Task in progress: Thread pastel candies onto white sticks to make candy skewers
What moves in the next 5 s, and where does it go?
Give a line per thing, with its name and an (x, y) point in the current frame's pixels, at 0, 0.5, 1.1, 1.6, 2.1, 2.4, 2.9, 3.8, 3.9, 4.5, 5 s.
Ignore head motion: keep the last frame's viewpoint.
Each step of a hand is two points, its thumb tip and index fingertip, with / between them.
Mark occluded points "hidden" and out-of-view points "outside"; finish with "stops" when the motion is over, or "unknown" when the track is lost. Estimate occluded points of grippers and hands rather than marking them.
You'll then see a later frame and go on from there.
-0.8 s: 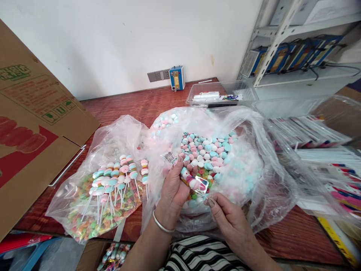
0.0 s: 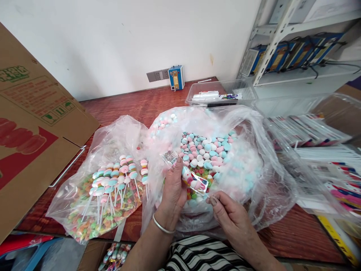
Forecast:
pastel candy skewer on white stick: (195, 184) (199, 182) (199, 183) (198, 182) (199, 182) (196, 182) (191, 184) (193, 183) (196, 182) (195, 176) (192, 179)
clear printed plastic wrapper: (188, 175) (189, 172) (187, 174) (188, 177) (189, 176) (191, 177) (185, 174) (188, 173) (185, 168) (185, 165) (189, 170)
left hand: (184, 157)/(186, 156) (186, 160)/(189, 163) (196, 179)/(195, 174) (194, 179)/(196, 175) (193, 179)/(196, 179) (188, 170)/(186, 170) (180, 157)/(182, 161) (184, 158)/(189, 164) (191, 161)/(195, 169) (193, 159)/(195, 164) (188, 155)/(188, 161)
right hand: (211, 200)/(212, 211) (214, 199)/(213, 208) (212, 194)/(213, 206) (212, 194)/(211, 205) (210, 196)/(209, 206) (213, 194)/(213, 206) (202, 200)/(202, 210) (204, 197)/(201, 205) (204, 194)/(202, 203) (206, 193)/(201, 195) (205, 195)/(200, 200)

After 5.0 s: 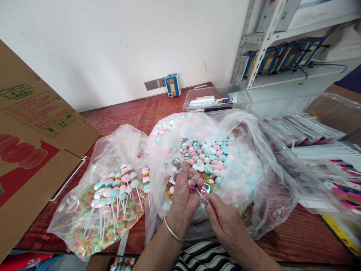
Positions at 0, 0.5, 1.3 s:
pastel candy skewer on white stick: (194, 184) (190, 185) (199, 174)
left hand: (189, 161)/(188, 167) (175, 159)/(180, 162) (201, 177)/(197, 174)
right hand: (207, 201)/(203, 206) (208, 203)/(207, 213) (209, 191)/(207, 196)

